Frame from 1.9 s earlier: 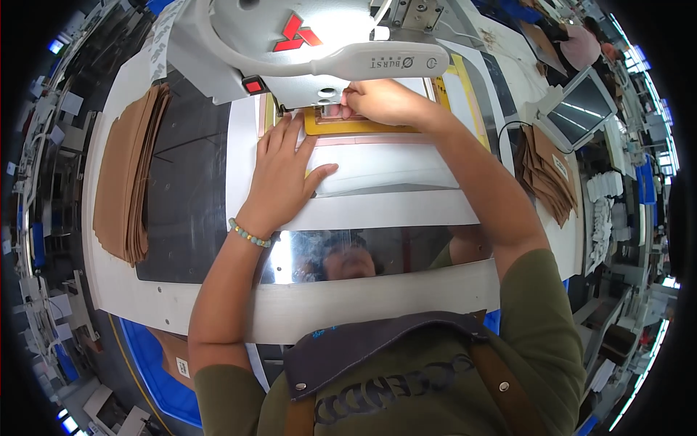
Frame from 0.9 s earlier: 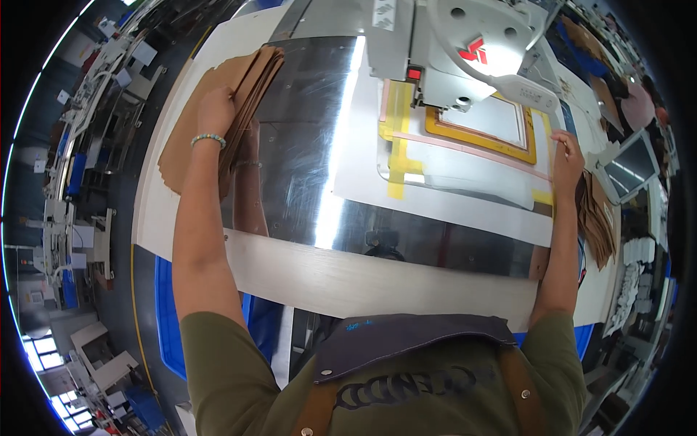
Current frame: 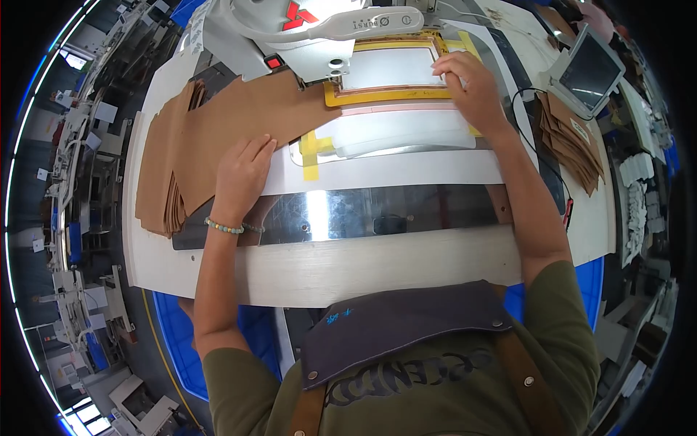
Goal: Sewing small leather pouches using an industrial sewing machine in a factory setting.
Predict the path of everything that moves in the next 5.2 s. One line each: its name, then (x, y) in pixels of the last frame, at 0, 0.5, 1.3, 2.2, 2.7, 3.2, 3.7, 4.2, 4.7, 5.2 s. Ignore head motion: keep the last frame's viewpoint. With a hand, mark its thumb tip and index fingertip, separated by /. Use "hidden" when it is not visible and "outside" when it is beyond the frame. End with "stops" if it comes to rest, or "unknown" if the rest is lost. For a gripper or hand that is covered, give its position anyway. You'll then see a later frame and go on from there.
large brown fabric panel: (248, 122) (248, 126) (389, 67) (412, 76) (403, 72) (389, 72) (504, 80) stops
brown pocket piece with white label: (575, 131) (575, 131) (575, 131) (575, 131) (575, 131) (575, 131) (575, 131) (567, 121) (410, 65) (369, 73)
left hand: (265, 155)/(270, 141) (210, 199)/(210, 187) (283, 124)/(292, 107) (306, 136)/(306, 107) (303, 133)/(300, 106) (301, 137)/(296, 113) (290, 136)/(288, 111) (290, 135)/(290, 108) (294, 123)/(294, 94) (312, 100)/(314, 87)
right hand: (451, 70)/(442, 68) (337, 126)/(336, 126) (470, 112)/(467, 109) (482, 124)/(483, 102) (481, 125)/(479, 102) (482, 125)/(478, 102) (503, 109)/(504, 88) (574, 117)/(578, 124) (421, 53)/(416, 55) (389, 68)/(380, 64)

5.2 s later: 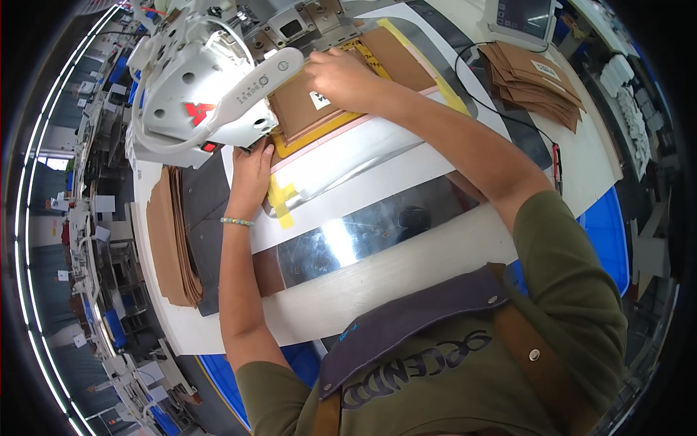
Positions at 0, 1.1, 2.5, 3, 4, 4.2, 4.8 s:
large brown fabric panel: (394, 60) (394, 60) (394, 60) (394, 60) (339, 138) (338, 137) (326, 146)
brown pocket piece with white label: (308, 102) (326, 94) (318, 101) (333, 120) (343, 133) (343, 133) (339, 138)
left hand: (269, 150)/(267, 135) (271, 125)/(278, 108) (260, 129)/(258, 119) (243, 166)/(246, 157) (311, 167)/(310, 139) stops
right hand: (325, 89)/(316, 89) (318, 121)/(295, 130) (304, 122)/(292, 128) (307, 132)/(297, 138) (396, 110)/(375, 99) stops

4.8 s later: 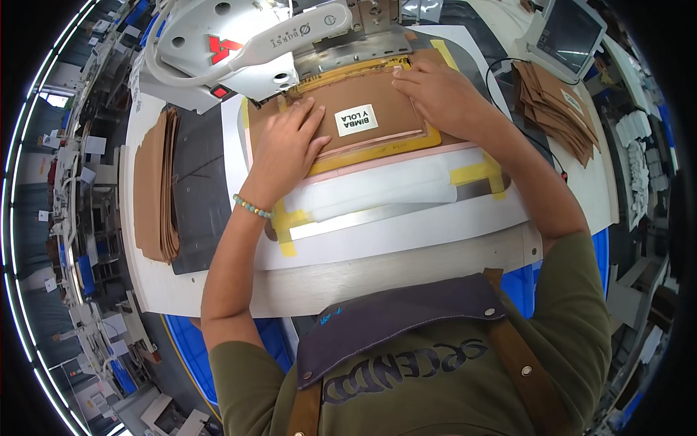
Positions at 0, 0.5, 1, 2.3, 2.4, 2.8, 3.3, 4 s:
large brown fabric panel: (348, 116) (338, 119) (307, 130) (266, 144) (265, 144) (265, 145) (260, 138) (256, 105)
brown pocket piece with white label: (354, 113) (335, 116) (305, 127) (268, 138) (267, 139) (267, 140) (263, 133) (259, 106)
left hand: (324, 137)/(322, 108) (335, 139)/(336, 110) (336, 139)/(338, 113) (278, 176)/(288, 150) (288, 179)/(299, 151) (296, 181)/(307, 150) (291, 162)/(304, 139) (288, 122)/(300, 105)
right hand: (417, 96)/(400, 83) (395, 99)/(379, 89) (366, 110)/(355, 100) (332, 125)/(308, 122) (328, 126)/(303, 124) (328, 128)/(304, 124) (329, 149)/(307, 146) (351, 123)/(324, 119)

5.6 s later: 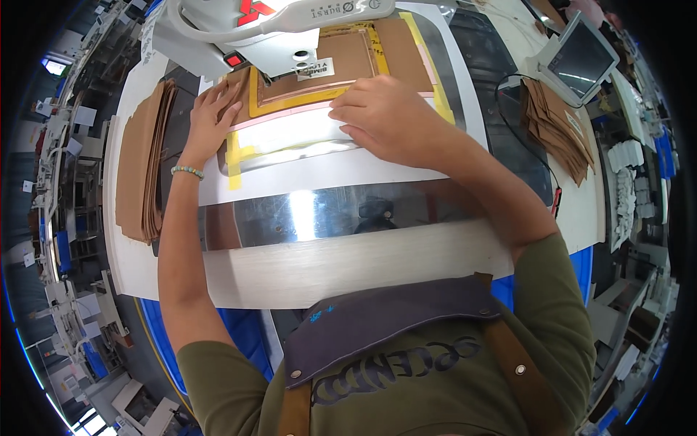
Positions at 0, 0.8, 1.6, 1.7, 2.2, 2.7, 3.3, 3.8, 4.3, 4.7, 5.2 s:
large brown fabric panel: (318, 68) (306, 79) (204, 333) (200, 339) (202, 320) hidden hidden hidden hidden hidden hidden
brown pocket piece with white label: (314, 65) (290, 81) (210, 333) (201, 345) hidden hidden hidden hidden hidden hidden hidden
thin white backing sheet: (305, 131) (305, 131) (350, 134) (355, 130) (372, 76) (370, 69) (367, 62) (360, 60) (371, 62) stops
left hand: (236, 106)/(236, 86) (203, 107)/(204, 94) (221, 380)/(209, 374) (226, 382)/(218, 377) (147, 280)/(136, 270) (318, 128)/(328, 99) (304, 140)/(334, 108) (313, 129)/(308, 104) (315, 129)/(306, 102) (310, 129)/(304, 101) (320, 133)/(308, 102)
right hand: (345, 128)/(341, 119) (352, 126)/(354, 116) (354, 117)/(355, 106) (355, 116)/(356, 107) (373, 62)/(369, 59) (367, 78)/(366, 82) (368, 75)/(365, 76) (352, 73)/(345, 74) (367, 54)/(365, 53) (420, 68)/(419, 69) (431, 70)/(424, 74)

